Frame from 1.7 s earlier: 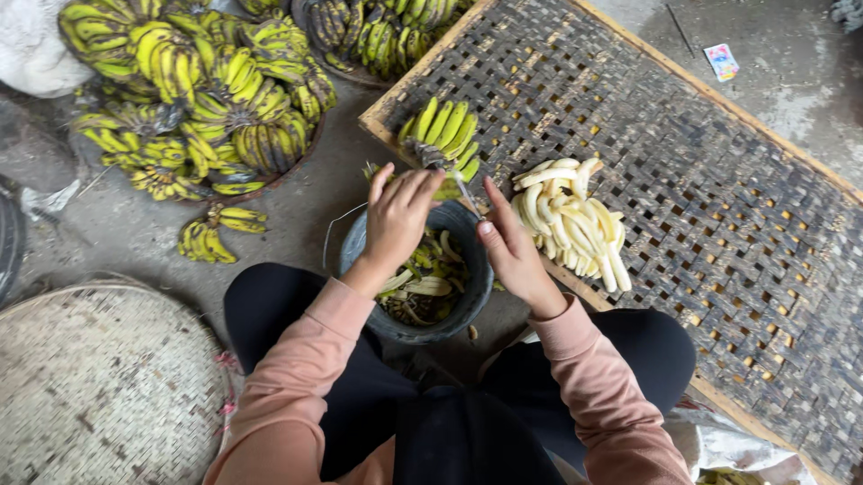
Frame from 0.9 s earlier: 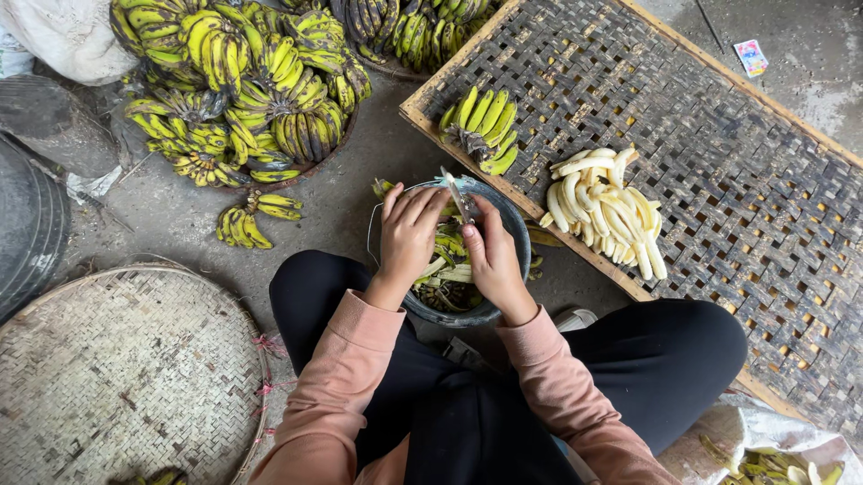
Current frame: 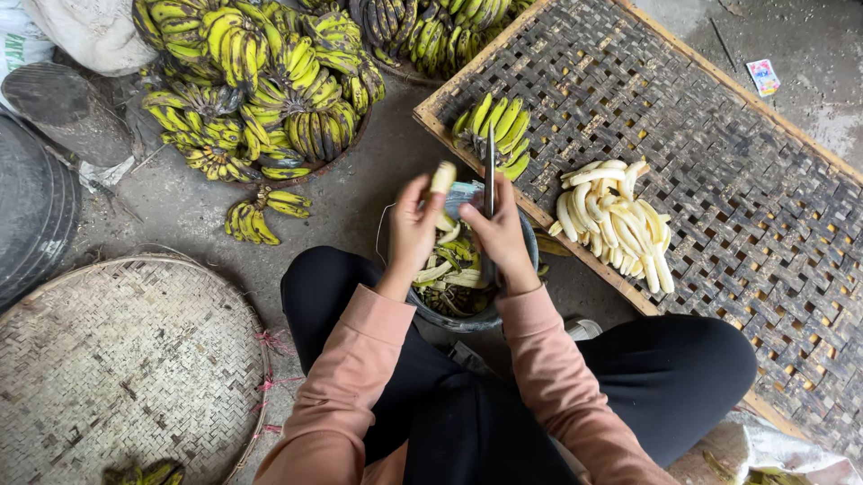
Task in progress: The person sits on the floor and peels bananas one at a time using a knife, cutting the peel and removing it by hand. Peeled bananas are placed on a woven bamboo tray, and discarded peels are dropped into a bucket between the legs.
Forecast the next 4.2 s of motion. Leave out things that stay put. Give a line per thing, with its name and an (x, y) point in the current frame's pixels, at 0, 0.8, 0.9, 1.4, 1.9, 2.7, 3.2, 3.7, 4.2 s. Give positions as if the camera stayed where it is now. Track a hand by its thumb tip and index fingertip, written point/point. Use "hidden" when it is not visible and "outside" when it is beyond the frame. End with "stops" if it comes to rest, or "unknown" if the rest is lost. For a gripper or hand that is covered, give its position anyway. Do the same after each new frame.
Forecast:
kitchen knife: (489, 189) (499, 187) (487, 168) (509, 208) (490, 210) (515, 217) (425, 248) (424, 234) (446, 230)
small banana: (440, 193) (434, 193) (451, 189) (433, 191) (427, 191) (412, 184) (405, 203) (412, 207) (442, 223)
left hand: (439, 193)/(436, 174) (433, 185)/(426, 172) (451, 190)/(447, 177) (424, 181)/(435, 174) (417, 174)/(403, 164) (384, 169)/(377, 153) (376, 173)/(390, 163) (384, 182)/(402, 175) (422, 192)/(439, 193)
right hand: (465, 203)/(483, 170) (470, 199)/(479, 179) (460, 185)/(465, 170) (491, 203)/(489, 201) (464, 217)/(474, 202) (503, 221)/(516, 193) (439, 263)/(430, 228) (439, 255)/(434, 223) (452, 236)/(447, 206)

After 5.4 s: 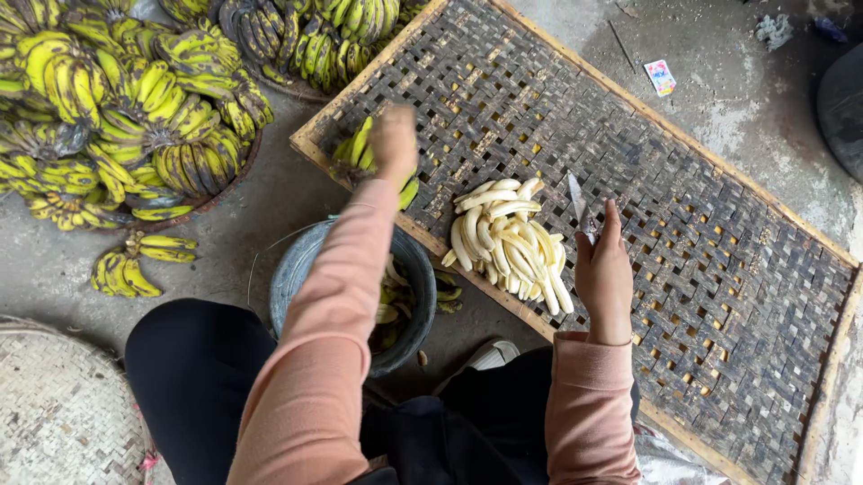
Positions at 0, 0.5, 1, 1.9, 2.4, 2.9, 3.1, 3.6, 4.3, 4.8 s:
kitchen knife: (583, 212) (557, 202) (544, 200) (315, 250) (372, 251) (363, 238) (349, 245) (405, 228) (381, 225) (433, 236)
small banana: (345, 148) (360, 139) (375, 129) (267, 252) (308, 265) (272, 231) (285, 238) (296, 237) (330, 249) (298, 249)
left hand: (396, 118)/(407, 121) (367, 161)/(363, 153) (384, 133)/(381, 115) (311, 246)/(311, 221) (325, 251)/(317, 236) (273, 220)/(265, 197) (295, 223)/(297, 200) (300, 227)/(324, 219) (306, 230)/(349, 238) (294, 221)/(315, 207)
right hand: (581, 237)/(616, 203) (559, 228)/(577, 201) (546, 224)/(563, 196) (328, 279)/(340, 230) (386, 238)/(360, 248) (346, 266)/(361, 242) (337, 256)/(339, 244) (397, 225)/(400, 219) (356, 234)/(356, 235) (400, 228)/(402, 225)

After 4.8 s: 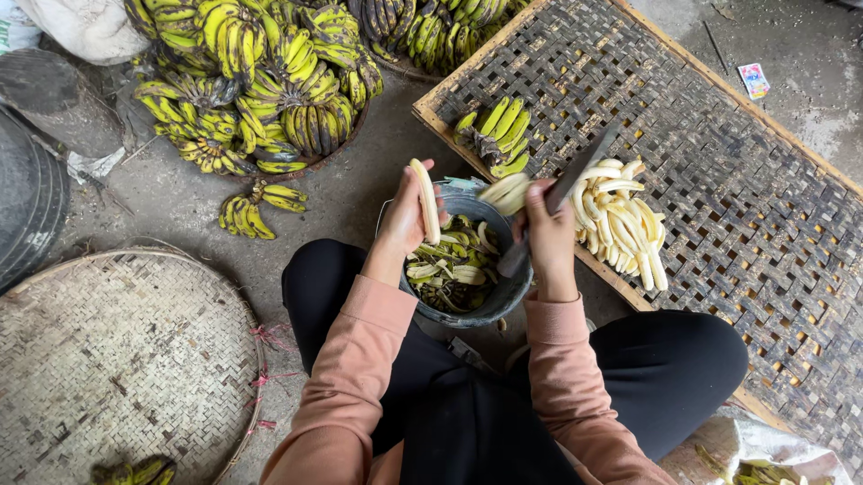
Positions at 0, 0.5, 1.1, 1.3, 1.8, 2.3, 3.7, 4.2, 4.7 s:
kitchen knife: (560, 195) (429, 239) (430, 240) (430, 240) (433, 241) (430, 237) (710, 185) (688, 174) (643, 166)
small banana: (426, 199) (413, 206) (413, 208) (414, 208) (414, 208) (423, 214) (618, 190) stops
small banana: (467, 123) (467, 123) (467, 123) (467, 123) (467, 123) (467, 123) (467, 123) (453, 115) (485, 98)
left hand: (417, 177)/(433, 168) (389, 173)/(407, 169) (387, 177)/(404, 175) (389, 176)/(406, 176) (389, 174)/(405, 174) (398, 179)/(414, 180) (590, 121)/(586, 107) (454, 135)/(447, 126) (485, 94)/(487, 95)
right hand: (530, 185)/(528, 184) (446, 257)/(440, 223) (444, 257)/(434, 227) (446, 257)/(435, 228) (449, 258)/(435, 232) (447, 256)/(437, 226) (710, 209)/(746, 179) (688, 194)/(714, 169) (639, 186)/(658, 151)

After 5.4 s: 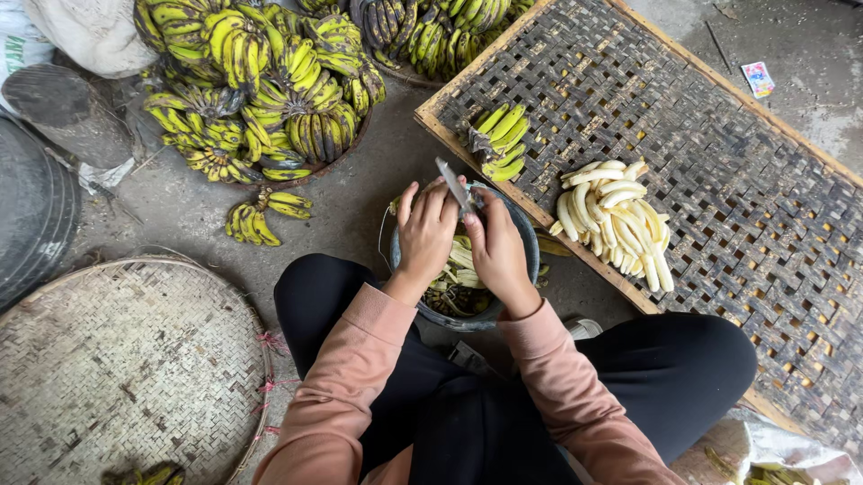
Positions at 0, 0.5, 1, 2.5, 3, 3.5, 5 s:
kitchen knife: (457, 190) (482, 255) (486, 171) (444, 232) (443, 217) (465, 214) (640, 175)
small banana: (429, 202) (396, 174) (457, 194) (436, 197) (443, 205) (462, 215) (619, 197)
left hand: (456, 208)/(460, 180) (376, 172)/(384, 148) (442, 192)/(452, 179) (415, 169)/(433, 168) (424, 180)/(440, 180) (439, 184)/(465, 184) (510, 146)/(493, 126)
right hand: (468, 216)/(479, 189) (485, 224)/(468, 240) (463, 185)/(465, 185) (459, 253)/(453, 218) (459, 243)/(458, 213) (466, 230)/(471, 191) (640, 201)/(663, 165)

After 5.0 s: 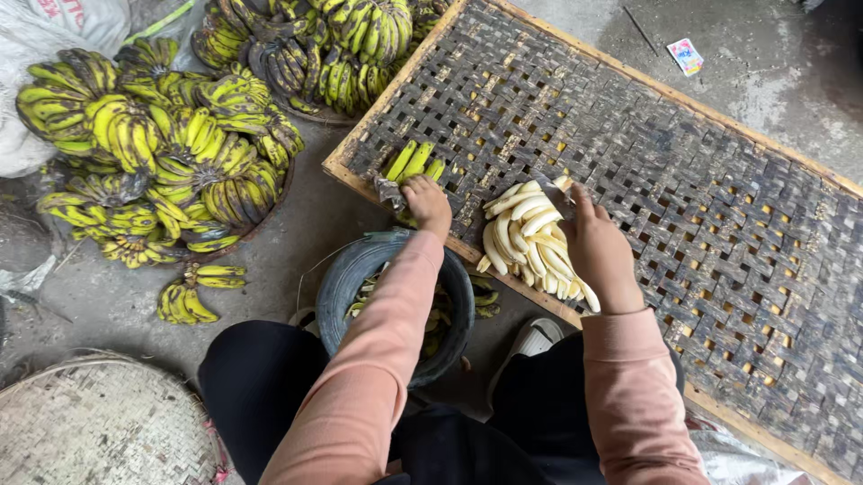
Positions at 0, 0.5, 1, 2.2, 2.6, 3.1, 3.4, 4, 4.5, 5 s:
kitchen knife: (557, 197) (538, 202) (419, 227) (424, 219) (434, 262) (437, 232) (445, 240) (451, 235) (371, 281) (361, 292)
small banana: (430, 175) (394, 156) (354, 255) (380, 267) (283, 248) (402, 269) (396, 252) (408, 248) (342, 250) (341, 253)
left hand: (433, 178)/(412, 161) (412, 130)/(388, 126) (390, 262)/(398, 229) (377, 250)/(382, 237) (264, 246)/(278, 233) (430, 267)/(403, 242) (405, 253)/(393, 242) (396, 255)/(394, 226) (308, 223)/(322, 207) (305, 223)/(323, 208)
right hand: (562, 224)/(578, 183) (540, 218)/(551, 181) (439, 260)/(430, 218) (394, 231)/(395, 225) (412, 260)/(415, 263) (418, 251)/(414, 249) (425, 242)/(426, 249) (429, 239)/(424, 227) (393, 300)/(379, 256) (387, 309)/(367, 269)

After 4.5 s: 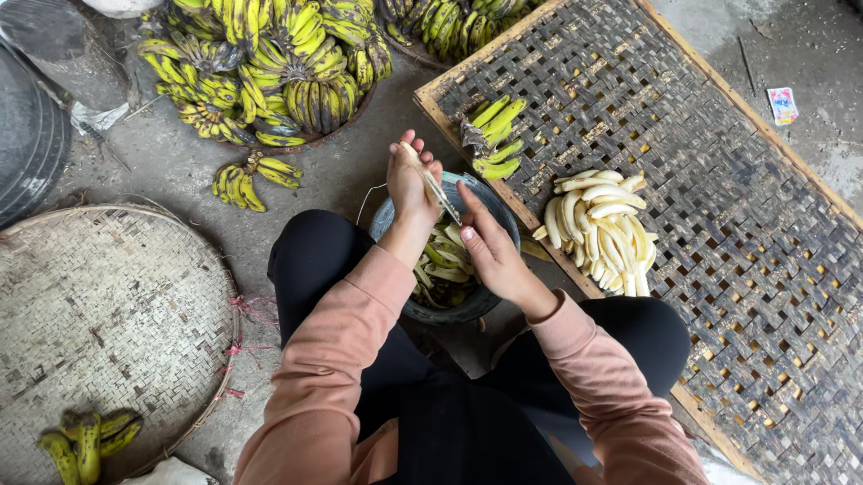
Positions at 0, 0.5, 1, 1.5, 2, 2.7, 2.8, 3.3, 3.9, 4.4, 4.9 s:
kitchen knife: (448, 206) (436, 212) (458, 202) (569, 200) (681, 198) (639, 160) (633, 150) (487, 157) (493, 201) (515, 177) (491, 219)
small banana: (422, 172) (423, 173) (453, 198) (511, 202) (618, 196) hidden hidden hidden hidden hidden hidden
small banana: (506, 117) (506, 117) (506, 117) (506, 117) (506, 117) (538, 102) (557, 111) (441, 159) (463, 178) (476, 179) (396, 145)
left hand: (390, 141)/(407, 131) (390, 139)/(409, 131) (434, 157)/(447, 155) (526, 181)/(528, 175) (572, 115)/(572, 104) (525, 71)/(531, 68) (558, 86)/(560, 90) (466, 180)/(479, 160) (469, 191)/(470, 161) (478, 189)/(471, 170) (390, 129)/(388, 117)
right hand: (463, 229)/(461, 185) (455, 236)/(449, 192) (464, 215)/(460, 179) (545, 206)/(556, 155) (668, 228)/(727, 189) (634, 187)/(681, 150) (628, 175)/(668, 138) (497, 196)/(500, 154) (505, 175)/(480, 196) (487, 183)/(488, 168) (475, 204)/(472, 207)

